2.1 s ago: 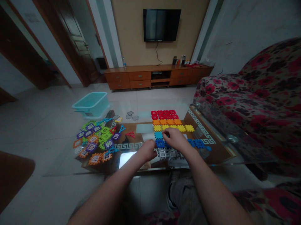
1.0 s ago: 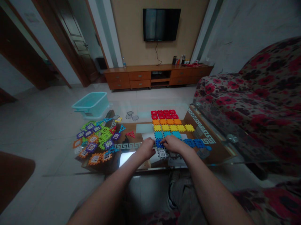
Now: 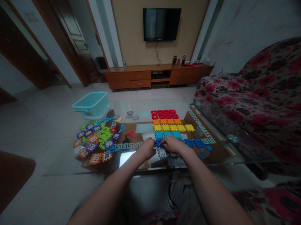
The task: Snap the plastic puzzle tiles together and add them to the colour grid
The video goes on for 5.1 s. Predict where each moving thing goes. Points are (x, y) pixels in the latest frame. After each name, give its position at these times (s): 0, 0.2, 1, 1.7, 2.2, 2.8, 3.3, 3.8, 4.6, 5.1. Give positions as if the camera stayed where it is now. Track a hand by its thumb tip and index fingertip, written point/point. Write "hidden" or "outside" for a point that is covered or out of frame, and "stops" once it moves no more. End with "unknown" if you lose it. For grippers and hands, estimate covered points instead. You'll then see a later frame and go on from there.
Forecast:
left hand: (153, 150)/(155, 147) (153, 150)/(155, 147) (146, 145)/(147, 142) (123, 130)/(120, 126) (120, 131)/(114, 126) (120, 131)/(114, 126) (104, 135)/(95, 131) (102, 135)/(94, 131) (96, 136)/(88, 133) (99, 135)/(93, 132)
right hand: (165, 146)/(160, 147) (164, 145)/(159, 145) (164, 142)/(159, 142) (160, 142)/(156, 143) (165, 134)/(162, 134) (166, 134)/(163, 134) (168, 132)/(165, 133) (165, 133)/(164, 134) (163, 134)/(163, 135) (163, 135)/(162, 136)

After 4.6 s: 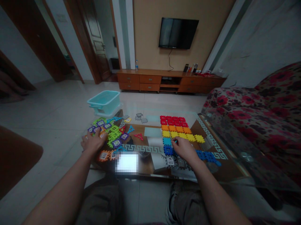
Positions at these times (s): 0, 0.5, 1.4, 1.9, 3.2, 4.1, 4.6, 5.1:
purple square tile with white centre: (97, 130) (100, 130) (108, 128) (147, 141) (151, 143) (145, 152) stops
left hand: (106, 133)/(98, 129) (108, 133)/(103, 128) (114, 129)/(111, 126) (149, 140)/(145, 139) (153, 144)/(151, 144) (147, 157)/(148, 151) (140, 139)/(138, 133) (144, 138)/(142, 131)
right hand: (173, 141)/(172, 142) (172, 142)/(171, 143) (172, 141)/(171, 143) (159, 142)/(156, 143) (153, 142)/(151, 148) (155, 143)/(154, 148) (150, 151)/(149, 156) (144, 160)/(142, 164)

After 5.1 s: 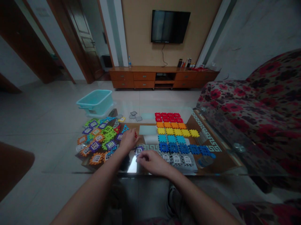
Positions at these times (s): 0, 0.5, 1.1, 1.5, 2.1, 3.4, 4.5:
red triangular tile: (136, 134) (136, 134) (143, 142) (146, 141) (146, 142) (148, 138) (148, 136)
red triangular tile: (117, 129) (117, 129) (117, 129) (117, 129) (117, 130) (129, 128) (142, 134)
left hand: (139, 137)/(137, 130) (141, 135)/(137, 128) (144, 142)/(144, 136) (140, 135)/(138, 130) (124, 134)/(121, 130) (129, 131)/(128, 128) (148, 138)/(145, 137)
right hand: (139, 160)/(137, 164) (143, 152)/(142, 155) (152, 140)/(150, 139) (153, 141)/(151, 143) (153, 142)/(151, 144) (154, 138)/(153, 139) (150, 137)/(151, 136)

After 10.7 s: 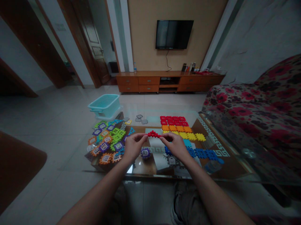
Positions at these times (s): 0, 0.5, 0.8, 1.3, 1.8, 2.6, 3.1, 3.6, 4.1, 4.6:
red triangular tile: (153, 135) (153, 135) (153, 135) (154, 138) (156, 139) (157, 139) (170, 137) (195, 139) (198, 143) (198, 144)
red triangular tile: (152, 134) (153, 134) (152, 134) (154, 137) (155, 138) (156, 138) (170, 136) (195, 137) (197, 142) (198, 143)
left hand: (148, 136)/(148, 135) (149, 136)/(148, 136) (148, 136)/(148, 136) (150, 141)/(152, 139) (151, 142)/(153, 140) (152, 142)/(153, 140) (151, 143)/(152, 141) (151, 145)/(153, 143) (152, 147)/(154, 145) (152, 148)/(154, 145)
right hand: (161, 137)/(159, 137) (161, 137)/(160, 137) (161, 137)/(160, 137) (161, 141)/(160, 140) (160, 142)/(160, 142) (161, 143)/(161, 143) (175, 141)/(175, 141) (201, 142)/(202, 143) (203, 146)/(205, 148) (203, 146)/(206, 148)

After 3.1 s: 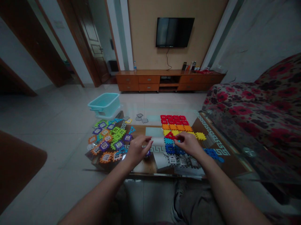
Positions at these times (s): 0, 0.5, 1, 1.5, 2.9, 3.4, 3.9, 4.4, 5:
purple square tile with white centre: (148, 154) (148, 149) stops
red triangular tile: (171, 136) (195, 137) (198, 142) stops
red triangular tile: (170, 135) (195, 136) (197, 141) stops
left hand: (151, 142)/(152, 140) (152, 144)/(153, 142) (152, 146)/(154, 144) stops
right hand: (176, 139)/(175, 140) (201, 141)/(202, 142) (203, 145)/(206, 146) stops

